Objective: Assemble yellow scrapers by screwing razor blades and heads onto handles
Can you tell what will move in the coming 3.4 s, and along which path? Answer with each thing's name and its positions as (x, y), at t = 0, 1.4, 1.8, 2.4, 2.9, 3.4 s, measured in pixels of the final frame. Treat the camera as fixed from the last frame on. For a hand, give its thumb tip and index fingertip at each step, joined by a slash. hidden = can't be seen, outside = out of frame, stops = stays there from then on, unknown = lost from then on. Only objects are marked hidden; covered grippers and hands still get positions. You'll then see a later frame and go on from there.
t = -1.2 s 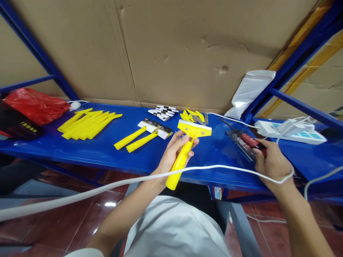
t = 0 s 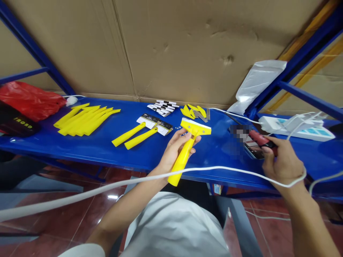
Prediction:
red and black screwdriver: (255, 136) (276, 143) (267, 144) (266, 143) (267, 141) (271, 117)
right hand: (260, 147)/(264, 136) (293, 158)/(293, 133) (281, 157)/(276, 134) (283, 157)/(276, 134) (290, 157)/(278, 132) (262, 128)/(277, 89)

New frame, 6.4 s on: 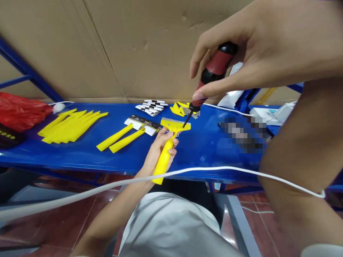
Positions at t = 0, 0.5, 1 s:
right hand: (207, 90)/(205, 66) (199, 97)/(192, 81) (203, 95)/(194, 77)

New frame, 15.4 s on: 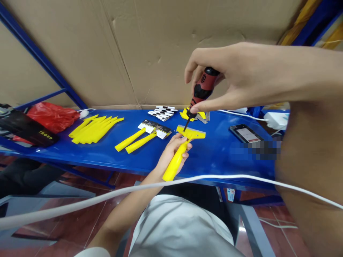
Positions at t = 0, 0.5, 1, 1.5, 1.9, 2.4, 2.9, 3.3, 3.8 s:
right hand: (196, 112)/(191, 90) (199, 111)/(192, 89) (196, 107)/(199, 92) (195, 110)/(195, 88) (194, 109)/(193, 89) (196, 111)/(194, 93) (196, 111)/(195, 91) (197, 112)/(196, 97) (198, 111)/(191, 97)

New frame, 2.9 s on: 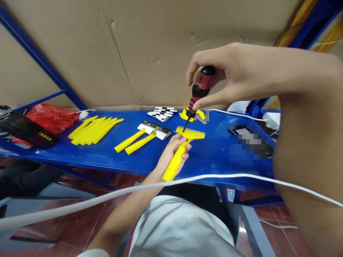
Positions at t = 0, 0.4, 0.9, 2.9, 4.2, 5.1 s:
yellow scraper with razor blade: (180, 152) (179, 152) (180, 152) (179, 154) (181, 152) (162, 146)
red and black screwdriver: (196, 96) (196, 97) (196, 98) (198, 103) (225, 98) (187, 31)
left hand: (188, 139)/(181, 135) (188, 139)/(182, 134) (187, 139)/(180, 135) (185, 138)/(179, 136) (191, 139)/(180, 132) (170, 132)/(165, 116)
right hand: (195, 112)/(194, 92) (196, 113)/(195, 98) (197, 111)/(190, 98) (188, 104)/(203, 95) (226, 106)/(224, 95) (178, 77)/(197, 75)

